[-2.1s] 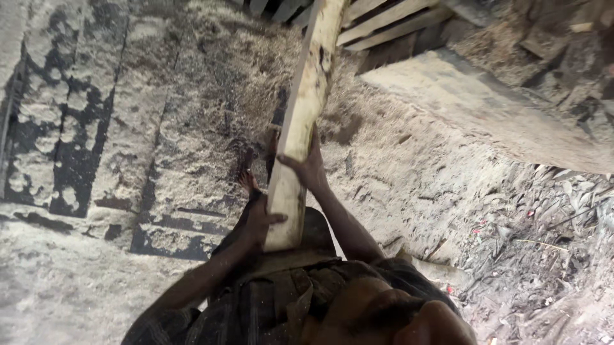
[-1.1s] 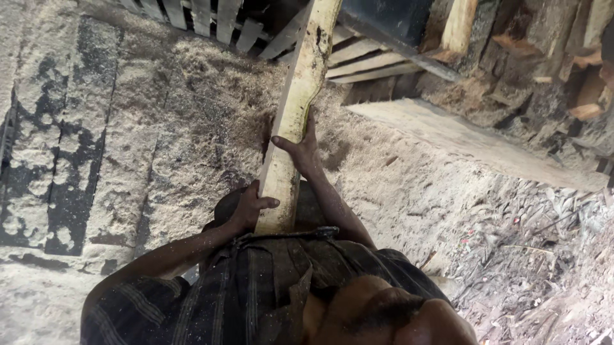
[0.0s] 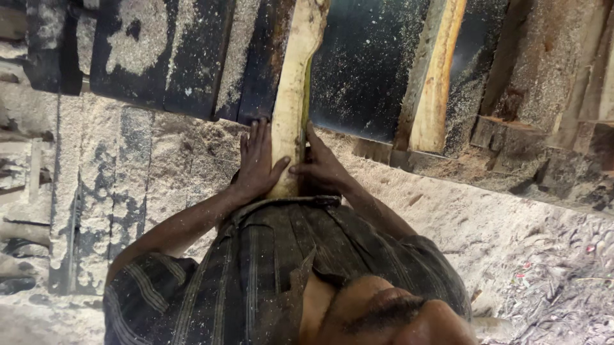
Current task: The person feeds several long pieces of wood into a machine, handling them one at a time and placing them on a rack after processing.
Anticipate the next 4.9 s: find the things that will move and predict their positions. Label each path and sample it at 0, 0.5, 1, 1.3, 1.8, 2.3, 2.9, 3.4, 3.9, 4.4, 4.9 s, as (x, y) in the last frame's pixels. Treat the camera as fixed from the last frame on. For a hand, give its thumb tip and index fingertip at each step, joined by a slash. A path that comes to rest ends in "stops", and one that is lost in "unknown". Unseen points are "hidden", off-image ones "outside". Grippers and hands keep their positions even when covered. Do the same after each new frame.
pale yellow plank with a dark knot: (294, 91) (310, 55) (308, 22) outside hidden hidden (388, 80) stops
orange-tan narrow plank: (433, 75) (433, 75) (433, 75) (407, 47) (333, 123) (279, 168) (286, 163) (291, 141) (283, 116) (286, 92) (296, 104)
left hand: (287, 160)/(265, 125) (295, 111)/(275, 81) (306, 33)/(287, 3) (296, 17)/outside (320, 172)/(315, 157) (268, 253)/(268, 231) (277, 265)/(274, 232) (279, 247)/(278, 216) (283, 194)/(265, 160) (290, 136)/(270, 99) (281, 183)/(267, 135)
right hand: (289, 168)/(308, 118) (299, 124)/(320, 79) (311, 49)/(329, 13) (389, 25)/(416, 16) (314, 131)/(352, 106) (255, 223)/(296, 181) (258, 227)/(302, 181) (263, 208)/(310, 165) (266, 155)/(310, 117) (274, 98)/(313, 70) (280, 160)/(306, 135)

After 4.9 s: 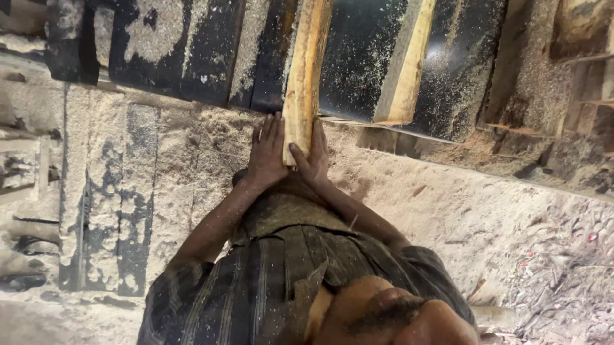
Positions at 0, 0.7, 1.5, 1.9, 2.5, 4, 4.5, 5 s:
pale yellow plank with a dark knot: (406, 61) (406, 61) (384, 44) (381, 46) (308, 164) (296, 118) (300, 56) (301, 37)
orange-tan narrow plank: (306, 77) (303, 43) (299, 20) (305, 12) hidden (428, 34) stops
left hand: (293, 166)/(279, 118) (296, 114)/(281, 60) (288, 64)/(278, 33) (293, 20)/(282, 4) (291, 247)/(280, 212) (296, 235)/(289, 195) (316, 169)/(287, 115) (316, 105)/(290, 44)
right hand: (292, 142)/(316, 116) (293, 88)/(322, 65) (372, 50)/(406, 30) (373, 45)/(404, 13) (286, 180)/(326, 145) (285, 160)/(315, 128) (295, 123)/(320, 94) (300, 54)/(326, 32)

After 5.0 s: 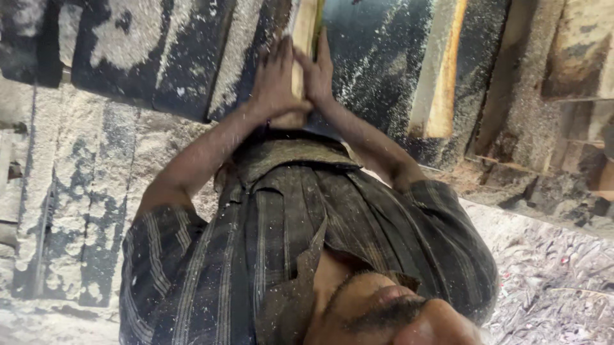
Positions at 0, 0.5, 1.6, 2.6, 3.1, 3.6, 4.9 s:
pale yellow plank with a dark knot: (302, 48) (280, 39) hidden hidden hidden hidden hidden
orange-tan narrow plank: (438, 67) (424, 64) (265, 184) (285, 121) (280, 83) (276, 102) (313, 10)
left hand: (311, 112)/(287, 43) (294, 89)/(257, 41) (261, 256)/(253, 222) (276, 217)/(271, 176) (269, 162)/(272, 134) (266, 188)/(255, 159) (274, 102)/(266, 52)
right hand: (297, 55)/(327, 31) (375, 11)/(396, 3) (247, 211)/(284, 171) (265, 158)/(307, 121) (263, 90)/(304, 58) (267, 165)/(290, 136) unknown

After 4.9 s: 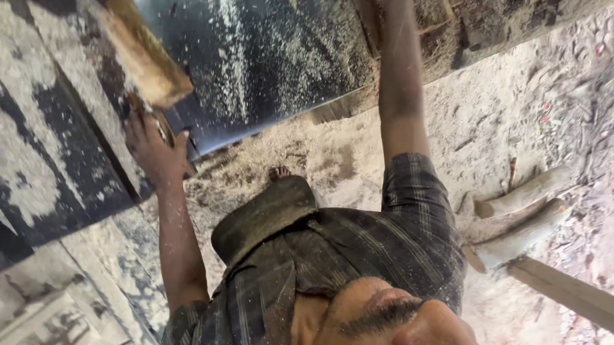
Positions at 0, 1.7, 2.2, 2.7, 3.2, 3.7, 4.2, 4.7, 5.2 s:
wide pale slab with knots: hidden hidden (274, 93) (277, 174) (264, 168) (269, 168) (267, 162) (248, 143) (230, 118)
left hand: (190, 138)/(146, 111) (186, 116)/(150, 87) (270, 98)/(242, 92) (307, 224)/(283, 203) (299, 216)/(273, 197) (310, 230)/(284, 205) (314, 229)/(280, 206) (294, 206)/(265, 186) (257, 164)/(234, 148)

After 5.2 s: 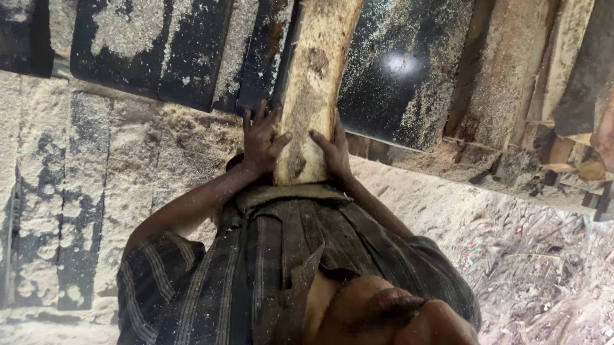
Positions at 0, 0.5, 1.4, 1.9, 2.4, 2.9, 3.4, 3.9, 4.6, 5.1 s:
wide pale slab with knots: (314, 86) (316, 87) (333, 32) (326, 53) (402, 162) stops
thick brown bark-covered slab: (501, 75) (501, 75) (501, 75) (501, 75) (462, 91) (434, 103) (387, 137) (308, 205) (302, 200) (294, 180)
left hand: (288, 133)/(279, 105) (297, 114)/(284, 94) (301, 112)/(294, 72) (296, 57)/(296, 23) (404, 112)/(394, 72) (433, 105)/(418, 59) (377, 132)/(373, 82) (277, 250)/(268, 231) (286, 257)/(253, 218) (261, 216)/(252, 199)
right hand: (310, 132)/(330, 109) (313, 107)/(341, 85) (325, 72)/(348, 59) (317, 34)/(330, 32) unknown

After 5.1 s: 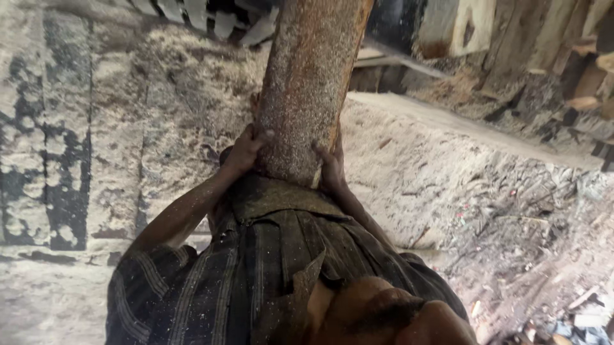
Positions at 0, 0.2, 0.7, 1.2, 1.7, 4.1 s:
thick brown bark-covered slab: (310, 91) (314, 93) (317, 87) (334, 75) (318, 73) outside
dark metal guide fence: hidden hidden (257, 76) (208, 83) hidden outside
left hand: (270, 127)/(259, 113) outside (225, 117)/(239, 101) (221, 162)/(195, 127) outside outside
right hand: (316, 149)/(335, 125) (321, 145)/(341, 121) (330, 122)/(344, 99) (339, 123)/(350, 104) (328, 124)/(342, 101) outside

